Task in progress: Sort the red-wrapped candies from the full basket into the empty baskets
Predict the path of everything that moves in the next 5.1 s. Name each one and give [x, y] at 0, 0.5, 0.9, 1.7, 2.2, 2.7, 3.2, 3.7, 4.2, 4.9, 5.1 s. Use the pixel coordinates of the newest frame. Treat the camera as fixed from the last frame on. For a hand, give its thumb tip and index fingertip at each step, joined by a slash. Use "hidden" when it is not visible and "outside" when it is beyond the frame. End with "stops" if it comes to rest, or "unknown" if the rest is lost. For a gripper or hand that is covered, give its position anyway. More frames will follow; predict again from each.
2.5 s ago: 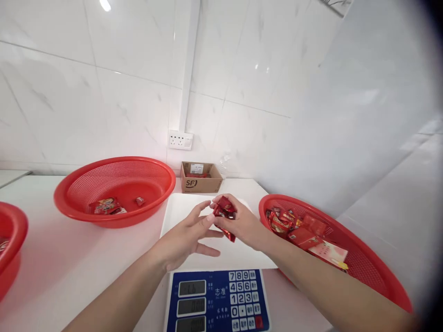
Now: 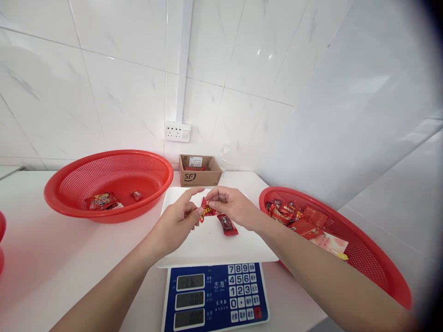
left hand: [202, 206]/[203, 191] [198, 204]/[196, 185] [200, 205]/[199, 188] [201, 206]/[200, 189] [201, 207]/[200, 191] [201, 209]/[202, 192] [204, 209]/[202, 192] [204, 210]/[202, 193] [204, 211]/[203, 194] [204, 215]/[206, 199] [204, 217]/[206, 200]
right hand: [209, 202]/[206, 201] [221, 217]/[215, 213] [224, 218]/[217, 211] [229, 208]/[216, 207] [221, 213]/[214, 202] [222, 216]/[217, 202] [280, 233]/[269, 228] [275, 227]/[272, 223] [274, 230]/[278, 245] [268, 228]/[261, 221] [269, 220]/[266, 219]

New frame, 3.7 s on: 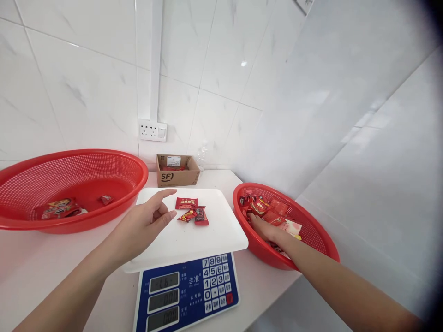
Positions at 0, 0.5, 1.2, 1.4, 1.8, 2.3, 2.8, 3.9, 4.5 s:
small orange-red candy packet: hidden hidden hidden [246, 211] [240, 194] [207, 205] [203, 203] hidden [202, 203]
left hand: [176, 209]/[175, 192] [175, 210]/[176, 193] [175, 213]/[179, 198] [176, 216]/[180, 199] [176, 217]/[181, 201] [173, 214]/[177, 196] stops
right hand: [246, 220]/[244, 216] [244, 222]/[248, 235] [239, 221]/[234, 216] [240, 214]/[238, 213] [241, 198]/[240, 206] [219, 202]/[207, 199] [209, 202]/[198, 202] [195, 229]/[192, 208] [190, 239]/[184, 215]

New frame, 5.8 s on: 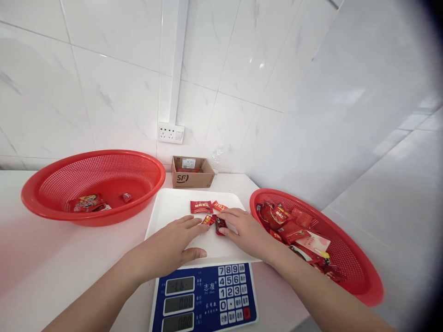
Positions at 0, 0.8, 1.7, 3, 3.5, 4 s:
left hand: [207, 252]/[212, 227] [211, 256]/[214, 229] [212, 256]/[216, 230] [213, 262]/[212, 232] [212, 261]/[214, 232] [213, 257]/[215, 229]
right hand: [219, 229]/[213, 215] [224, 215]/[215, 205] [229, 213]/[214, 212] [218, 228]/[203, 224] [220, 230]/[203, 222] [222, 226]/[212, 215]

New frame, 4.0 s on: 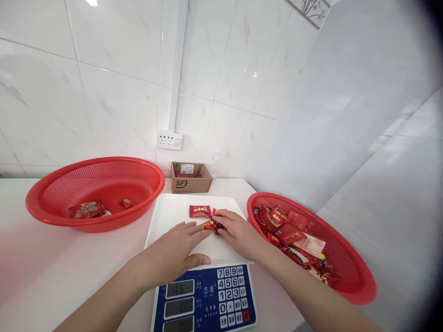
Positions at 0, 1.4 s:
right hand: [220, 229]/[210, 218] [219, 218]/[209, 210]

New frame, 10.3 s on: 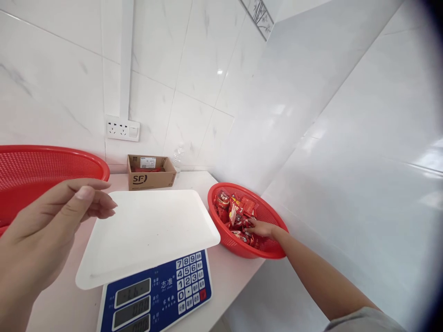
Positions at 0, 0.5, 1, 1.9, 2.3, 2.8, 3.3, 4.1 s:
red candy packet with dark portrait: hidden hidden [243, 215] [166, 215] [155, 222] [158, 225] stops
small bright red candy packet: hidden hidden hidden [174, 205] [162, 213] [143, 225] [145, 233] [142, 231]

